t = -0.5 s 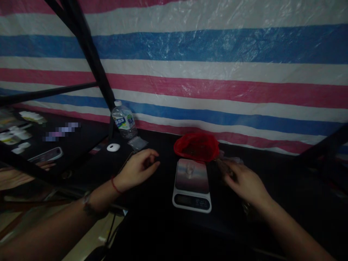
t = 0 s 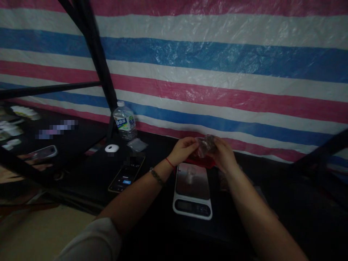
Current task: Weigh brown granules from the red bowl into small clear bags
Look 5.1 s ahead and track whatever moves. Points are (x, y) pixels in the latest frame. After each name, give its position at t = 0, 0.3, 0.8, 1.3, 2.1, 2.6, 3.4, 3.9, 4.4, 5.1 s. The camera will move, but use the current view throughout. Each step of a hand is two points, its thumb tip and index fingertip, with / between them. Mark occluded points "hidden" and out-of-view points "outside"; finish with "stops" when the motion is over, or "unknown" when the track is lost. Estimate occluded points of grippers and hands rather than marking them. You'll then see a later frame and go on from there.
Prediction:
small clear zip bag: (206, 145) (204, 135) (198, 143) (202, 146) (199, 145) (197, 153) (199, 149) (197, 153) (200, 151) (202, 147)
left hand: (200, 142)/(199, 144) (205, 131)/(202, 135) (202, 135)/(200, 140) (201, 143)/(198, 147) (181, 136)/(178, 139) (118, 176)/(115, 167) (126, 172)/(120, 158) (192, 168)/(193, 153) (198, 146)/(202, 144) (196, 149)/(196, 147)
right hand: (214, 138)/(210, 136) (205, 132)/(206, 128) (201, 139)/(200, 141) (208, 142)/(209, 147) (206, 148)/(204, 140) (202, 151)/(200, 151) (204, 144)/(200, 142) (199, 148)/(197, 140) (206, 146)/(200, 142) (209, 144)/(204, 144)

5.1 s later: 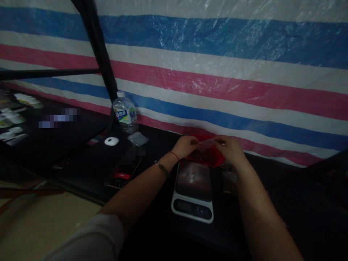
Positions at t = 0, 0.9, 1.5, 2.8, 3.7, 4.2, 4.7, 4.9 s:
small clear zip bag: (206, 145) (210, 148) (230, 193) (223, 204) stops
small clear zip bag: hidden hidden hidden (234, 175) (208, 209) (206, 214) (207, 218) (206, 208)
left hand: (199, 146)/(200, 145) (204, 146)/(205, 140) (190, 167)/(194, 162) (133, 166)/(133, 152) (204, 213)/(200, 214) (207, 214)/(201, 219) (205, 219)/(201, 225) (197, 211)/(192, 217)
right hand: (214, 142)/(209, 142) (216, 145)/(215, 140) (234, 194)/(236, 182) (232, 175)/(234, 177) (212, 203)/(208, 194) (200, 222)/(210, 227) (204, 216)/(208, 235) (211, 205)/(216, 225)

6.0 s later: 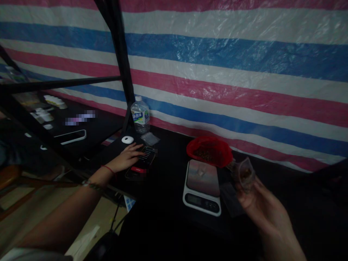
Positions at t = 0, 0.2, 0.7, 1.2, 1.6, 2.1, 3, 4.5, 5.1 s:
small clear zip bag: (245, 175) (246, 175) (239, 165) (210, 151) (216, 150) (220, 150) (222, 178) (242, 197) (242, 197)
left hand: (139, 159)/(145, 156) (139, 157)/(146, 152) (140, 155)/(148, 148) (181, 189)/(193, 189) (187, 182)/(197, 184) (188, 172)/(195, 172) (212, 167)/(212, 170) (151, 165)/(145, 152) (151, 171)/(149, 158)
right hand: (251, 181)/(246, 172) (253, 180)/(249, 173) (248, 168)/(246, 163) (216, 149)/(216, 148) (220, 142)/(218, 141) (226, 145)/(224, 142) (229, 185)/(232, 178) (256, 203)/(258, 198) (257, 203)/(260, 198)

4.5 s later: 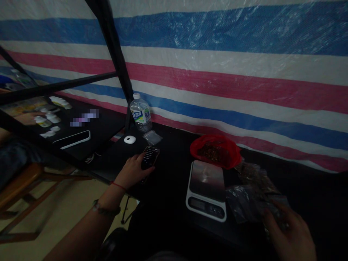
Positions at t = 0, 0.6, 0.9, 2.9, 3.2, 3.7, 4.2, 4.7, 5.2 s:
small clear zip bag: hidden hidden hidden (264, 175) (262, 151) (210, 150) (210, 153) (211, 155) (214, 154)
left hand: (153, 167)/(146, 153) (153, 173)/(150, 159) (153, 176)/(151, 163) (191, 141)/(193, 139) (194, 144)/(197, 143) (204, 149)/(205, 148) (212, 155)/(211, 156) (211, 157)/(212, 159) (207, 153)/(206, 158)
right hand: (266, 211)/(269, 205) (268, 212)/(271, 205) (265, 211)/(269, 204) (263, 178)/(266, 169) (262, 157)/(271, 145) (218, 154)/(212, 146) (213, 159)/(212, 153) (216, 159)/(212, 160) (223, 155)/(220, 152)

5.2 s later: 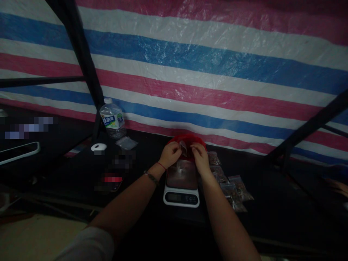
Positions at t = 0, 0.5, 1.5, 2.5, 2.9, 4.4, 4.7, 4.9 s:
small clear zip bag: (185, 149) (187, 146) (183, 151) (193, 150) (194, 149) (203, 157) (218, 185) (217, 188)
left hand: (179, 149)/(179, 154) (177, 144)/(178, 147) (176, 150)/(179, 149) (172, 146)/(175, 139) (171, 146)/(172, 142) (188, 158)/(193, 153) (208, 176)/(211, 175) (210, 180)/(210, 179)
right hand: (192, 149)/(190, 147) (196, 147)/(197, 145) (190, 150)/(189, 146) (200, 147)/(198, 144) (200, 147)/(199, 144) (219, 161)/(218, 156) unknown

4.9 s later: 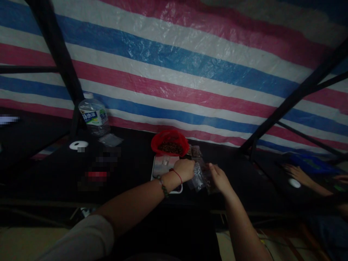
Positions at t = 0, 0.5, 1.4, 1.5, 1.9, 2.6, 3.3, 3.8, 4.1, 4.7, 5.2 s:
small clear zip bag: (198, 176) (195, 176) (202, 189) (204, 185) (207, 185) (207, 184) (210, 182) (203, 174) (194, 178) (193, 176) hidden
small clear zip bag: hidden hidden hidden hidden hidden hidden hidden (214, 186) (210, 179) (183, 144) (167, 140)
left hand: (192, 170)/(192, 169) (193, 173)/(195, 170) (193, 186)/(201, 174) (194, 182)/(200, 172) (200, 177)/(204, 171) (199, 178)/(200, 177) (200, 177)/(202, 177) (194, 168)/(198, 171) (193, 167)/(195, 169) (180, 143)/(179, 146) (169, 141)/(170, 143)
right hand: (208, 166)/(204, 166) (200, 181)/(198, 167) (207, 190)/(202, 184) (208, 189)/(204, 183) (211, 185)/(209, 186) (215, 184)/(212, 181) (213, 186)/(210, 182) unknown

